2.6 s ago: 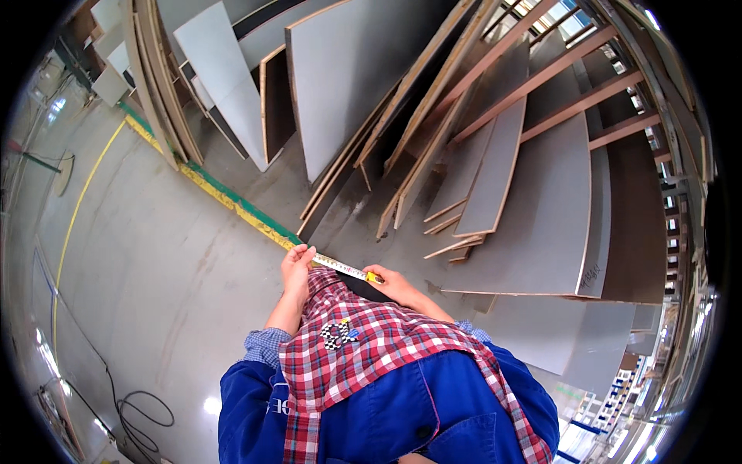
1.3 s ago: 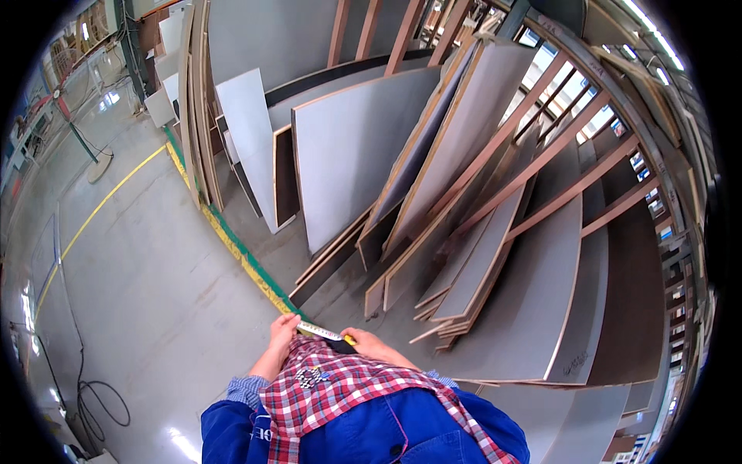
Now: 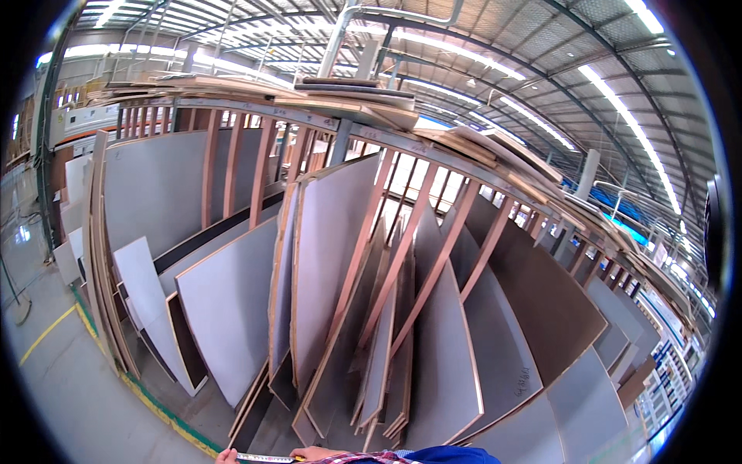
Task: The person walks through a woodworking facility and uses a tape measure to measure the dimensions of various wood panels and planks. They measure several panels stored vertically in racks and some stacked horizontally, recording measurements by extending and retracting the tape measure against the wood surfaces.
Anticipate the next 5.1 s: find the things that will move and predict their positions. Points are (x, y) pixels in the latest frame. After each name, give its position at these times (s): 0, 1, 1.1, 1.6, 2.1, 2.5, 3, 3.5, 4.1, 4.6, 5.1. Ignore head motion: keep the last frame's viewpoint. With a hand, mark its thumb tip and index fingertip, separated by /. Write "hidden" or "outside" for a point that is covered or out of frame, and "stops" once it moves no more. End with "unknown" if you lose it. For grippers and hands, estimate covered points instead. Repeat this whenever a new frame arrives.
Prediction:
yellow tape measure: (298, 458) (295, 444) (304, 452) outside outside outside outside outside outside outside hidden
left hand: (231, 452)/(232, 452) (223, 433)/(229, 438) (219, 425)/(226, 432) (286, 419)/(286, 427) outside outside outside (579, 463)/outside outside outside unknown
right hand: (293, 463)/(289, 459) (280, 446)/(282, 440) (269, 440)/(270, 435) (293, 455)/(298, 451) outside outside outside outside outside unknown

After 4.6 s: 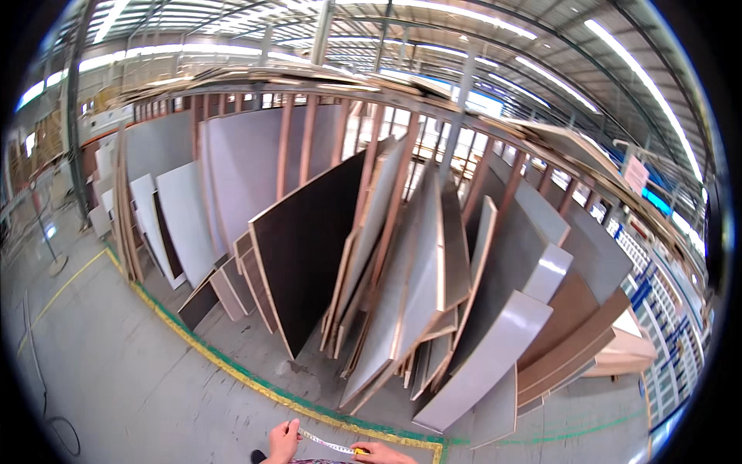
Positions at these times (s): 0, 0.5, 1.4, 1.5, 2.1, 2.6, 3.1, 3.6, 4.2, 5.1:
yellow tape measure: (361, 451) (200, 411) (126, 305) (123, 298) hidden hidden hidden (109, 194) (106, 201) (77, 215)
left hand: (295, 421)/(297, 435) (156, 396)/(159, 400) (87, 311)/(93, 318) (86, 306)/(93, 311) (82, 262)/(86, 268) (93, 246)/(97, 252) (93, 232)/(97, 236) (97, 190)/(99, 191) (93, 201)/(95, 202) (65, 213)/(66, 215)
right hand: (353, 455)/(351, 453) (199, 417)/(208, 422) (123, 310)/(123, 312) (119, 303)/(121, 306) (94, 263)/(97, 266) (101, 243)/(103, 246) (106, 224)/(108, 227) (107, 197)/(111, 199) (103, 202)/(106, 206) (75, 217)/(76, 219)

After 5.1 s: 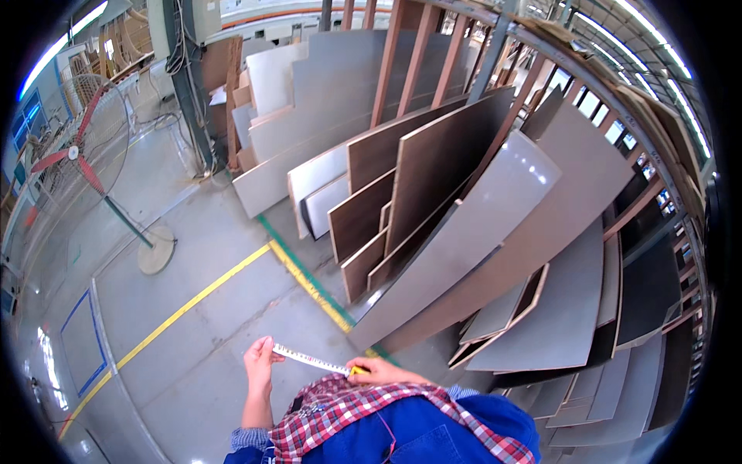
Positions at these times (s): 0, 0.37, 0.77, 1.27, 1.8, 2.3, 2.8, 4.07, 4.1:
yellow tape measure: (359, 371) (306, 335) (271, 238) (264, 191) hidden hidden hidden (243, 225) (241, 230)
left hand: (271, 339)/(276, 338) (229, 324)/(236, 326) (205, 226)/(207, 227) (219, 178)/(223, 181) (201, 143)/(204, 147) (193, 139)/(197, 143) (196, 160)/(200, 164) (257, 172)/(261, 177) (257, 175)/(261, 181)
right hand: (352, 379)/(348, 372) (299, 340)/(292, 336) (266, 246)/(264, 246) (255, 189)/(256, 194) (228, 149)/(232, 152) (221, 148)/(226, 151) (218, 151)/(224, 154) (235, 224)/(247, 225) (234, 227)/(247, 228)

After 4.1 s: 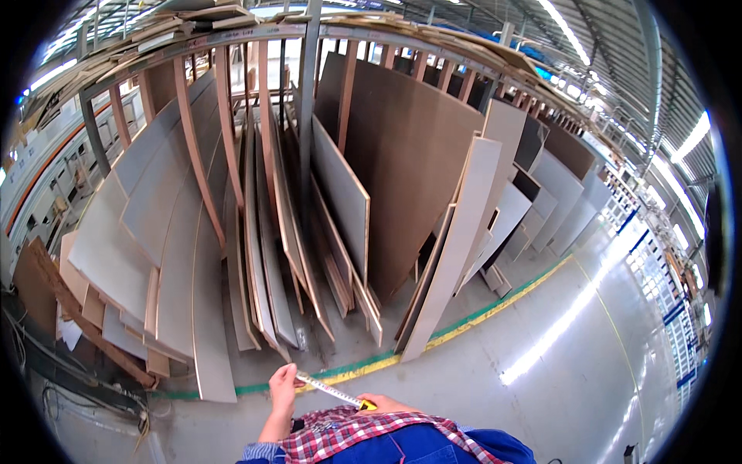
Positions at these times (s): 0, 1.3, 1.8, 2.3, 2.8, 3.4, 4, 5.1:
yellow tape measure: (368, 406) (431, 421) (404, 421) (397, 411) (386, 411) (385, 410) (375, 415) (466, 432)
left hand: (292, 367)/(296, 367) (413, 410)/(407, 409) (377, 417)/(374, 415) (383, 411)/(380, 405) (370, 407)/(368, 408) (314, 398)/(321, 400) (353, 407)/(353, 413) (464, 408)/(456, 414)
right hand: (357, 415)/(354, 402) (422, 429)/(421, 416) (399, 431)/(395, 418) (393, 422)/(386, 408) (382, 418)/(376, 407) (382, 417)/(375, 407) (371, 425)/(367, 410) (456, 432)/(456, 426)

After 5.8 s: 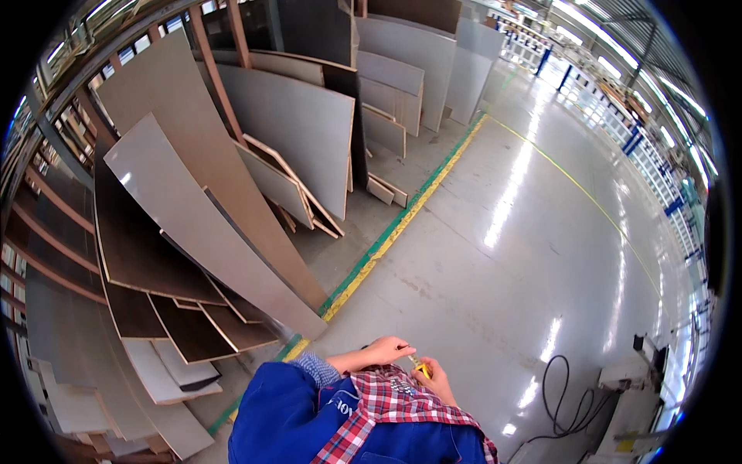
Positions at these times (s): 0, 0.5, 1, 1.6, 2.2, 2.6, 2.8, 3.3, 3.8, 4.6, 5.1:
yellow tape measure: (422, 370) (464, 301) (496, 248) (487, 181) (478, 158) (498, 137) (504, 131) (506, 117) (494, 96) (491, 87) (485, 45)
left hand: (414, 353)/(402, 356) (459, 287)/(448, 295) (442, 212)/(444, 219) (468, 166)/(464, 177) (463, 150)/(460, 159) (491, 130)/(487, 137) (497, 126)/(493, 133) (502, 112)/(498, 118) (490, 94)/(488, 98) (471, 81)/(473, 84) (457, 41)/(457, 44)
right hand: (413, 374)/(419, 366) (459, 304)/(458, 297) (489, 251)/(485, 250) (482, 184)/(480, 184) (475, 157)/(472, 161) (495, 135)/(492, 138) (502, 128)/(499, 131) (503, 116)/(501, 115) (493, 93)/(489, 94) (489, 90)/(486, 91) (483, 52)/(478, 52)

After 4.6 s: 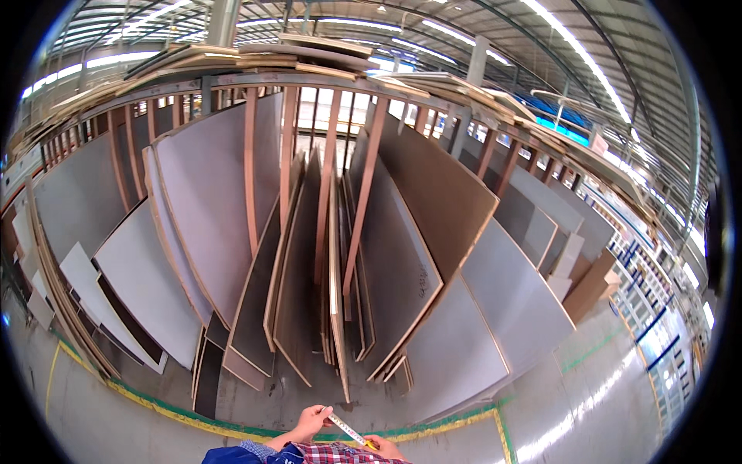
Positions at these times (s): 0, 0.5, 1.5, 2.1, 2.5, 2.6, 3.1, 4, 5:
yellow tape measure: (371, 445) (416, 367) (416, 218) (398, 110) (380, 80) (383, 76) (392, 71) (389, 83) (320, 268)
left hand: (326, 408)/(327, 415) (262, 323)/(268, 328) (261, 43)/(258, 41) (243, 32)/(244, 34) (241, 46)/(241, 43) (241, 42)/(239, 40) (238, 42)/(238, 38) (230, 49)/(230, 41) (298, 260)/(299, 252)
right hand: (357, 446)/(358, 440) (410, 378)/(408, 367) (409, 219)/(412, 209) (392, 108)/(395, 102) (369, 79)/(375, 77) (372, 76)/(377, 73) (381, 72)/(387, 66) (381, 90)/(386, 77) (309, 270)/(315, 250)

